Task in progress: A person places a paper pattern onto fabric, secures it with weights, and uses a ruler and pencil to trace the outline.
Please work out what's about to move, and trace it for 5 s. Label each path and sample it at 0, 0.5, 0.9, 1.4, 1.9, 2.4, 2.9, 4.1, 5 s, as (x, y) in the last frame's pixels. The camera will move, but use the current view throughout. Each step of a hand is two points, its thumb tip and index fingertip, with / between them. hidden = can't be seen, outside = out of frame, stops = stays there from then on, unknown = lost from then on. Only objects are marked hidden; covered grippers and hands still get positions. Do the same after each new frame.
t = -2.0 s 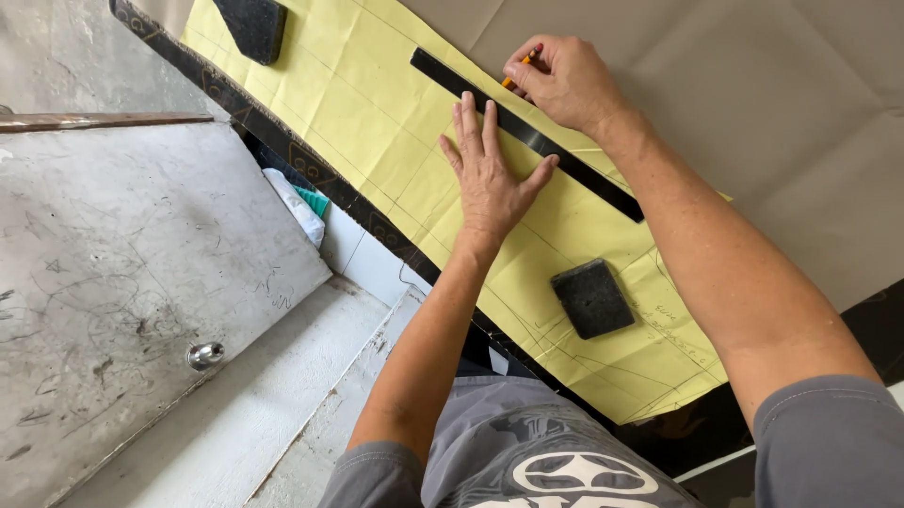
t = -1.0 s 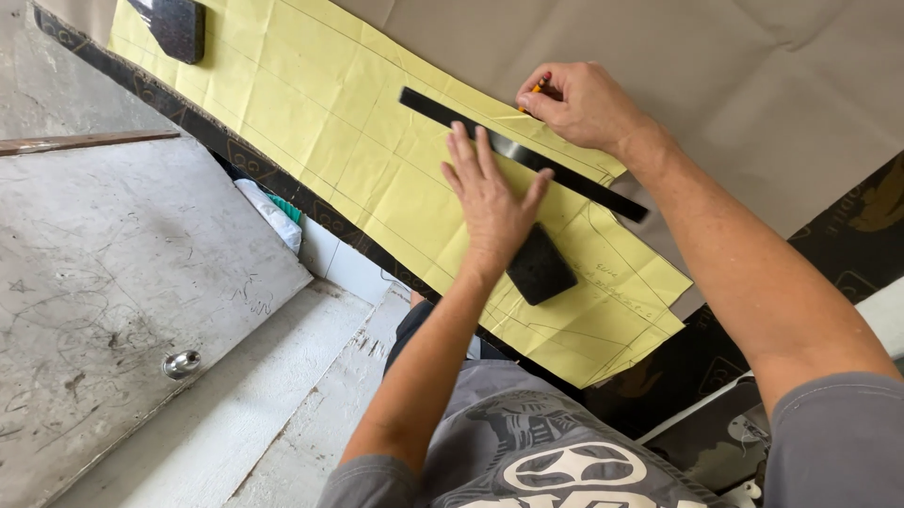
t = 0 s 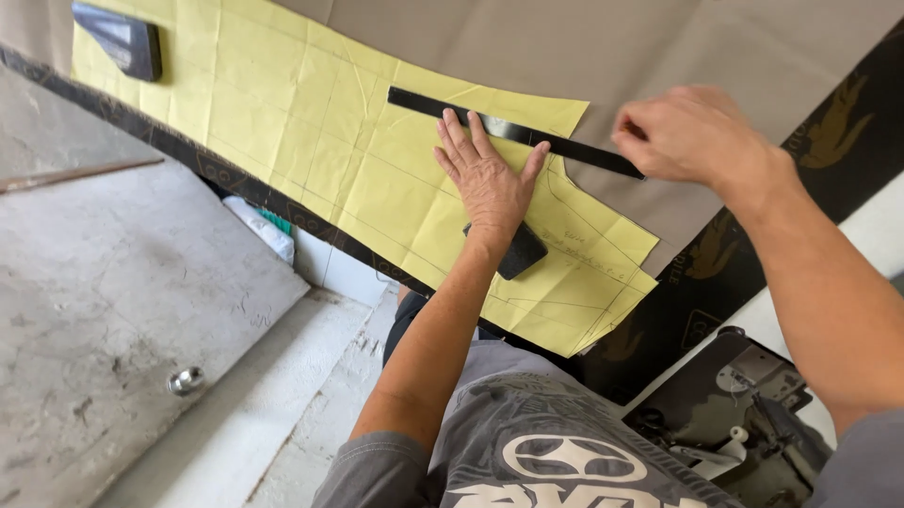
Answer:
black ruler: (514, 133) (527, 132) (525, 283) (519, 325) (516, 313) (510, 309) (520, 324) (527, 328) (561, 305)
orange pencil: (508, 216) (519, 324) (526, 393) (516, 370) (495, 356) (523, 391) (546, 370) (521, 344) (522, 359)
yellow paper pattern: (388, 162) (388, 162) (388, 162) (388, 162) (437, 143) (441, 148) (443, 163) (453, 184) (452, 186)
beige fabric: (579, 56) (579, 56) (579, 56) (579, 56) (579, 56) (517, 17) (508, 14) outside outside
left hand: (545, 145)/(467, 112) (472, 136)/(478, 118) (476, 283)/(482, 271) (535, 335)/(545, 339) (547, 351)/(561, 353) (553, 345)/(552, 336) (562, 345)/(556, 341) (572, 349)/(589, 339) (523, 288)/(560, 297)
right hand: (617, 133)/(621, 151) (548, 317)/(554, 299) (541, 398)/(533, 389) (519, 372)/(524, 364) (504, 347)/(509, 342) (519, 393)/(528, 385) (548, 375)/(553, 363) (519, 335)/(527, 334) (524, 343)/(526, 337)

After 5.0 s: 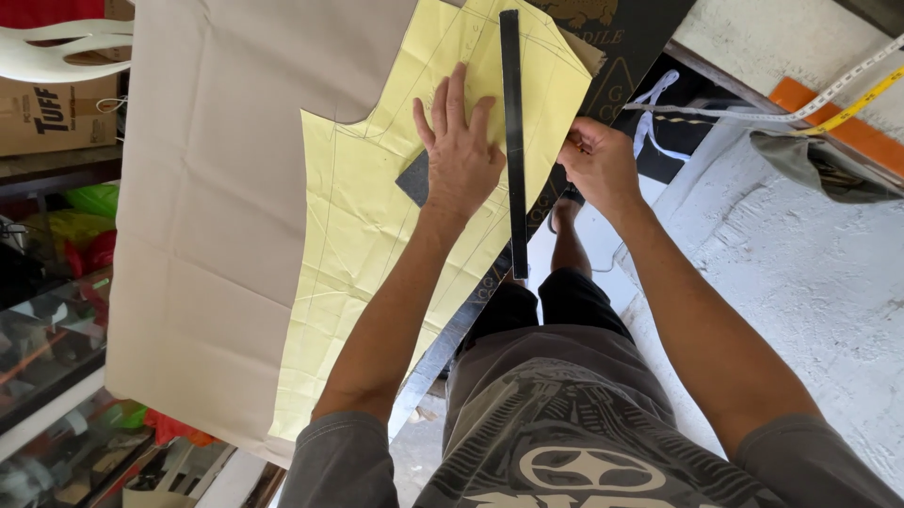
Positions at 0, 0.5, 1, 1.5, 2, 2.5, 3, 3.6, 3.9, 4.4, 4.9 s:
orange pencil: (581, 144) (586, 126) (584, 102) (592, 120) (584, 131) (582, 129) (582, 135) (573, 81) (583, 50) (590, 33) (577, 97)
beige fabric: (226, 205) (234, 210) (233, 197) (234, 196) (225, 184) (218, 190) (222, 186) (219, 170) (213, 177) (217, 177) (219, 184)
left hand: (489, 146)/(495, 100) (534, 161)/(527, 154) (525, 148)/(518, 165) (544, 149)/(525, 152) (519, 89)/(510, 31) (474, 170)/(459, 129) (514, 137)/(505, 59) (496, 128)/(474, 112) (510, 138)/(516, 48) (511, 139)/(519, 49) (510, 147)/(518, 48)
right hand: (555, 143)/(548, 140) (560, 122)/(552, 127) (576, 103)/(563, 101) (585, 129)/(578, 109) (562, 130)/(558, 116) (560, 127)/(557, 113) (557, 133)/(551, 122) (565, 66)/(557, 70) (559, 43)/(552, 38) (561, 25)/(554, 28) (561, 101)/(560, 117)

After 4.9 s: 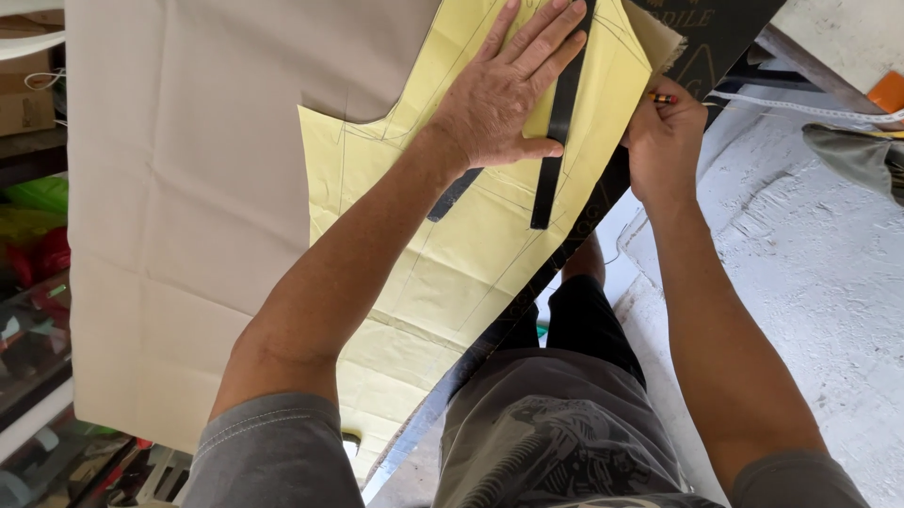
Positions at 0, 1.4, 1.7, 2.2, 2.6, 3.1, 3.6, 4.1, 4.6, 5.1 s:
orange pencil: (658, 97) (643, 132) (690, 130) (643, 161) (664, 138) (644, 76) (634, 69) (645, 76) (641, 78) (657, 45)
yellow paper pattern: (424, 233) (414, 231) (396, 233) (409, 231) (402, 232) (408, 235) (399, 234) (402, 237) (396, 232) (411, 237)
beige fabric: (205, 212) (209, 217) (213, 229) (240, 231) (237, 226) (237, 235) (224, 239) (231, 240) (229, 233) (236, 248)
left hand: (566, 156)/(587, 32) (615, 196)/(574, 95) (531, 145)/(489, 104) (621, 137)/(595, 117) (586, 121)/(578, 118) (592, 121)/(587, 110) (574, 113)/(569, 97) (596, 117)/(579, 100) (570, 108)/(565, 107) (601, 62)/(589, 59)
right hand: (633, 100)/(637, 122) (628, 125)/(608, 104) (701, 131)/(677, 114) (637, 155)/(624, 138) (649, 146)/(633, 123) (608, 98)/(601, 100) (609, 97)/(595, 102) (621, 93)/(600, 99) (586, 101)/(603, 80) (603, 82)/(613, 75)

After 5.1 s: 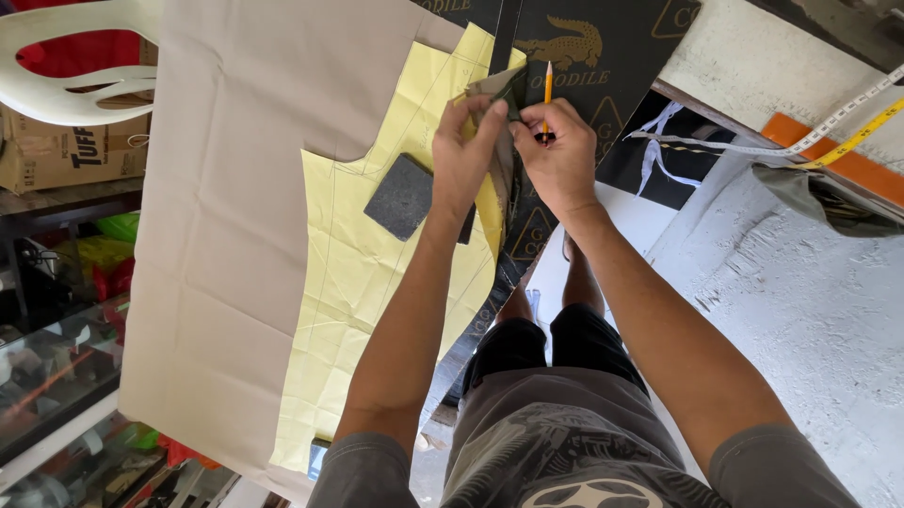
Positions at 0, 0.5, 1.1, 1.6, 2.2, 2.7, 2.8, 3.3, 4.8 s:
orange pencil: (548, 96) (559, 84) (566, 150) (565, 131) (561, 135) (563, 73) (564, 78) (553, 169) (559, 178)
yellow paper pattern: (384, 251) (378, 250) (388, 248) (417, 260) stops
beige fabric: (229, 237) (230, 230) (219, 236) (223, 217) (213, 194) (200, 187) (200, 188) (215, 214) (237, 432)
left hand: (501, 109)/(500, 108) (499, 103)/(506, 109) (480, 88)/(486, 70) (496, 175)/(504, 98) (499, 178)/(507, 82) (498, 177)/(508, 83) (499, 178)/(507, 84) (501, 179)/(505, 85) (537, 243)/(499, 208)
right hand: (514, 124)/(517, 118) (537, 100)/(537, 118) (555, 154)/(538, 144) (536, 134)/(547, 146) (535, 130)/(534, 140) (539, 75)/(532, 70) (542, 78)/(531, 72) (535, 174)/(543, 193) (538, 189)/(538, 184)

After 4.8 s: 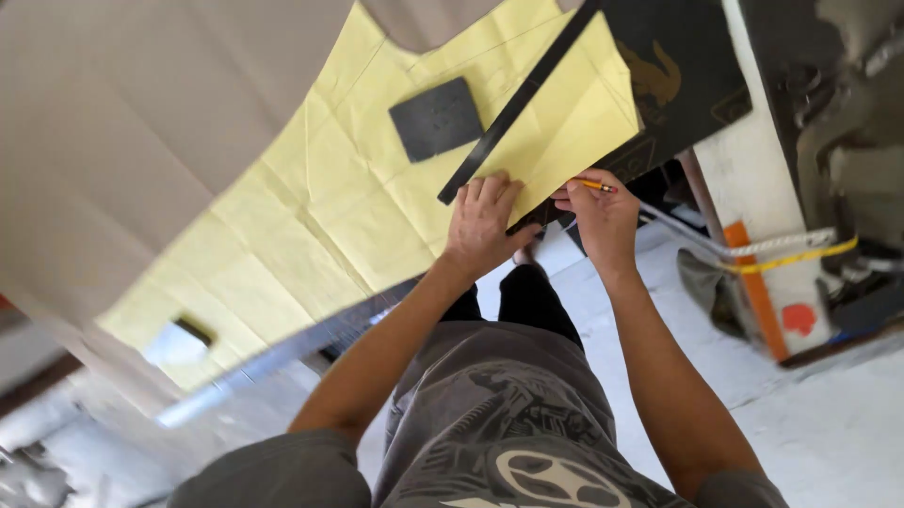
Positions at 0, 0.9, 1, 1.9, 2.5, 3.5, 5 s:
orange pencil: (593, 185) (554, 173) (555, 175) (613, 167) (618, 144) (601, 105) hidden
yellow paper pattern: (367, 183) (370, 205) (370, 206) (365, 198) (354, 208) (358, 212) (373, 217)
beige fabric: (148, 120) (148, 120) (148, 120) (148, 120) (152, 279) (152, 283) (157, 278)
left hand: (537, 230)/(524, 183) (516, 185)/(512, 187) (516, 183)/(511, 186) (547, 194)/(535, 187) (528, 172)/(527, 180) (526, 192)/(518, 170) (534, 216)/(542, 223)
right hand: (572, 185)/(570, 180) (537, 171)/(531, 172) (538, 174)/(533, 174) (609, 172)/(601, 154) (595, 150)/(593, 137) (596, 112)/(626, 127) (616, 149)/(618, 138)

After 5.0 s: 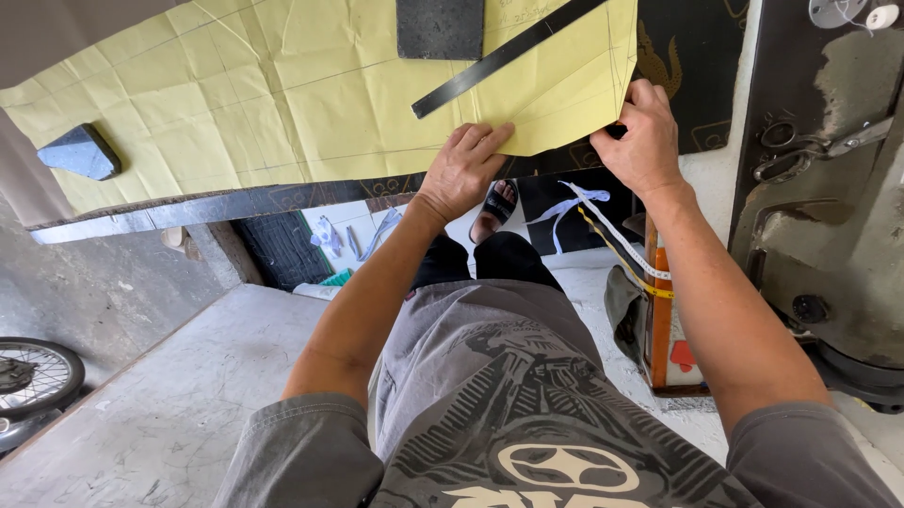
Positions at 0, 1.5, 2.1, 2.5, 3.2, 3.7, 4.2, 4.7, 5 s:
orange pencil: hidden (570, 161) (565, 149) (563, 154) (625, 129) (542, 159) (546, 164) (540, 163) (459, 176)
yellow paper pattern: (332, 87) (412, 60) (403, 63) (389, 61) stops
beige fabric: (56, 28) outside stops
left hand: (489, 152)/(493, 163) (551, 114)/(614, 83) (545, 116)/(610, 85) (544, 118)/(609, 87) (543, 117)/(608, 90) (507, 134)/(572, 109) (473, 137)/(536, 118) stops
right hand: (589, 121)/(594, 111) (590, 170)/(577, 140) (564, 139)/(570, 128) (557, 135)/(550, 133) (620, 115)/(616, 104) (535, 146)/(531, 139) (541, 145)/(539, 139) (534, 146)/(530, 141) (458, 159)/(456, 154)

